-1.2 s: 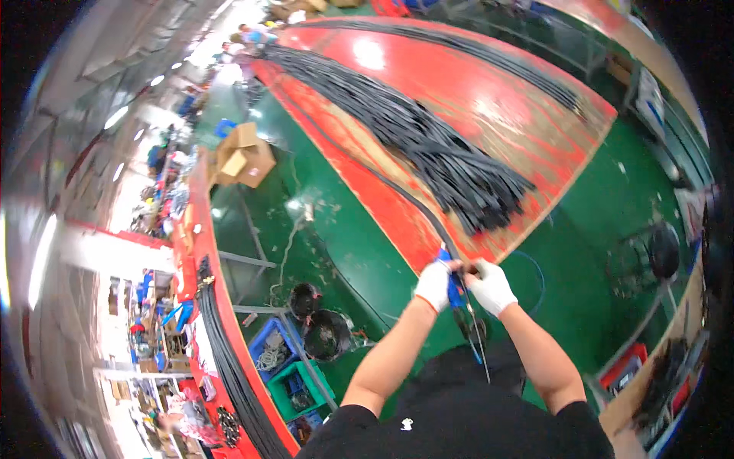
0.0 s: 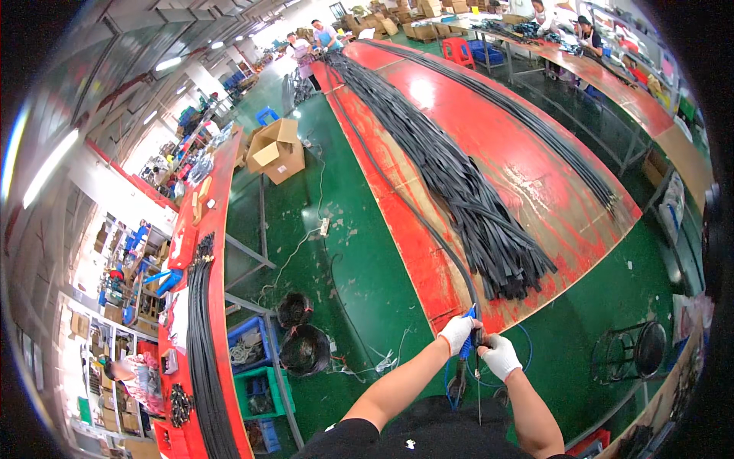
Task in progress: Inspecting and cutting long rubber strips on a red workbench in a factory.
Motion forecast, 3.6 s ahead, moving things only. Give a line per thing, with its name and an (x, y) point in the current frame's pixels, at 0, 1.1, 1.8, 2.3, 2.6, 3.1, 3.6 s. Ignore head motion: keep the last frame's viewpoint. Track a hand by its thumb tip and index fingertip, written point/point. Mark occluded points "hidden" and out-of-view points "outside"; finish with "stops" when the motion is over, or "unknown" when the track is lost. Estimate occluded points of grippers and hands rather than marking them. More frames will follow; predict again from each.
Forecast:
blue air gun: (467, 340) (465, 341) (457, 348) (453, 346) stops
long black rubber strip with metal tip: (420, 216) (424, 223) (415, 216) (440, 249) (443, 254) (445, 264) (445, 264)
left hand: (481, 320)/(480, 323) (479, 322)/(478, 325) (468, 328)/(470, 330) (462, 332)/(462, 330) stops
right hand: (481, 346)/(481, 341) (476, 336)/(476, 337) (472, 334)/(473, 338) (470, 338)/(470, 343) (469, 340)/(469, 345) (468, 345)/(470, 350) (465, 344)/(466, 347)

